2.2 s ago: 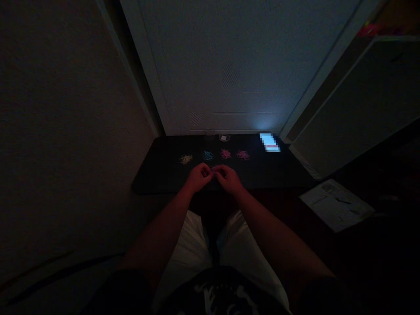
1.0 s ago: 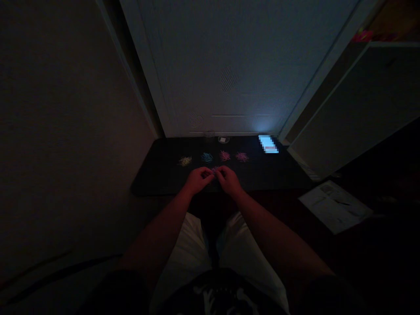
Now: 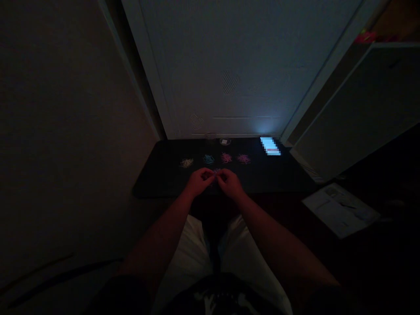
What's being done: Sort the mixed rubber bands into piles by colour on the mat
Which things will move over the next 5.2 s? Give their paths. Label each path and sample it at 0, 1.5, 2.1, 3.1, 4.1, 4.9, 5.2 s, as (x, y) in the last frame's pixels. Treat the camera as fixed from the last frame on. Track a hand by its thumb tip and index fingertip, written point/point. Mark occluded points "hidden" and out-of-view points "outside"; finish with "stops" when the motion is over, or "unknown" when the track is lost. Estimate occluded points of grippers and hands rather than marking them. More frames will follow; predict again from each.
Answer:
blue rubber band: (216, 175) (215, 173) (215, 176) (213, 174) (209, 164) (207, 154) (209, 158)
left hand: (215, 178)/(214, 175) (212, 175)/(213, 173) (214, 177)/(214, 178) (213, 177)/(211, 178) (210, 165)/(207, 164) (207, 154)/(205, 153) (204, 169)/(203, 170)
right hand: (218, 177)/(216, 177) (219, 177)/(218, 177) (219, 177)/(217, 177) (216, 176)/(214, 176) (234, 169)/(235, 173) (235, 172)/(231, 171) (232, 175)/(230, 175)

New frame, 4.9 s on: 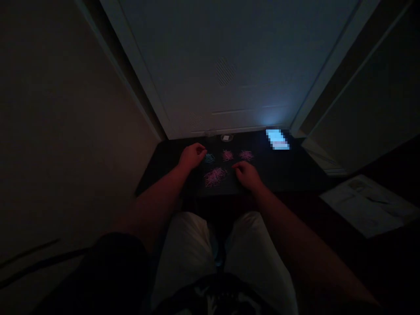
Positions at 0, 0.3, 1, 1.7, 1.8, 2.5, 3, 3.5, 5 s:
pink rubber band: (233, 167) (232, 171) (218, 171) stops
left hand: (206, 153)/(205, 151) (204, 169)/(203, 170) (215, 174)/(214, 173) stops
right hand: (236, 170)/(233, 169) (234, 173)/(232, 173) (220, 173)/(219, 173) (220, 174)/(219, 173) (220, 174)/(219, 173) (219, 175)/(218, 175) (220, 174)/(219, 174) (219, 174)/(218, 173) (222, 171)/(221, 173)

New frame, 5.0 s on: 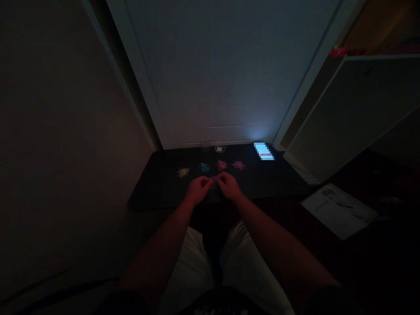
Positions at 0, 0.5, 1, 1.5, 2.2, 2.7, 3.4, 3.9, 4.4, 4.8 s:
pink rubber band: (215, 179) (226, 176) (213, 180) (213, 181) (215, 180) (215, 180) (221, 177) (221, 174) (240, 168) (241, 164)
left hand: (211, 182)/(211, 183) (209, 181)/(209, 182) (212, 183)/(211, 183) (212, 183)/(211, 183) (212, 183)/(211, 182) (212, 183)/(212, 183) (211, 182)/(210, 182) (211, 182)/(210, 175) (217, 187)/(219, 181) (214, 183)/(217, 180)
right hand: (218, 180)/(217, 181) (226, 173)/(226, 176) (215, 183)/(215, 182) (213, 186)/(213, 183) (217, 181)/(217, 182) (217, 181)/(216, 182) (223, 176)/(222, 177) (222, 175)/(221, 177) (241, 170)/(241, 171) (242, 165)/(242, 165)

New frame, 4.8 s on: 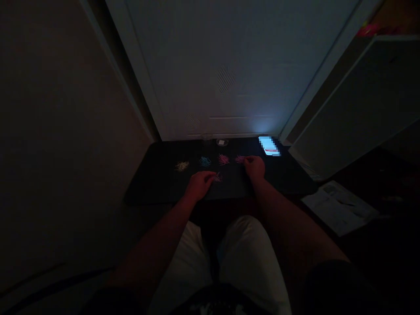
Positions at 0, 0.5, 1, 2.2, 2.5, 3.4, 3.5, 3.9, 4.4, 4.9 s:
left hand: (214, 179)/(217, 175) (207, 174)/(210, 170) (203, 172)/(208, 168) (214, 177)/(214, 177) stops
right hand: (245, 160)/(245, 160) (251, 159)/(249, 161) (216, 185)/(220, 175) (217, 176)/(217, 178) (218, 175)/(219, 177) (219, 175)/(219, 176) (219, 176)/(218, 177) (219, 177)/(218, 178) (220, 180)/(217, 170) (215, 178)/(213, 177)

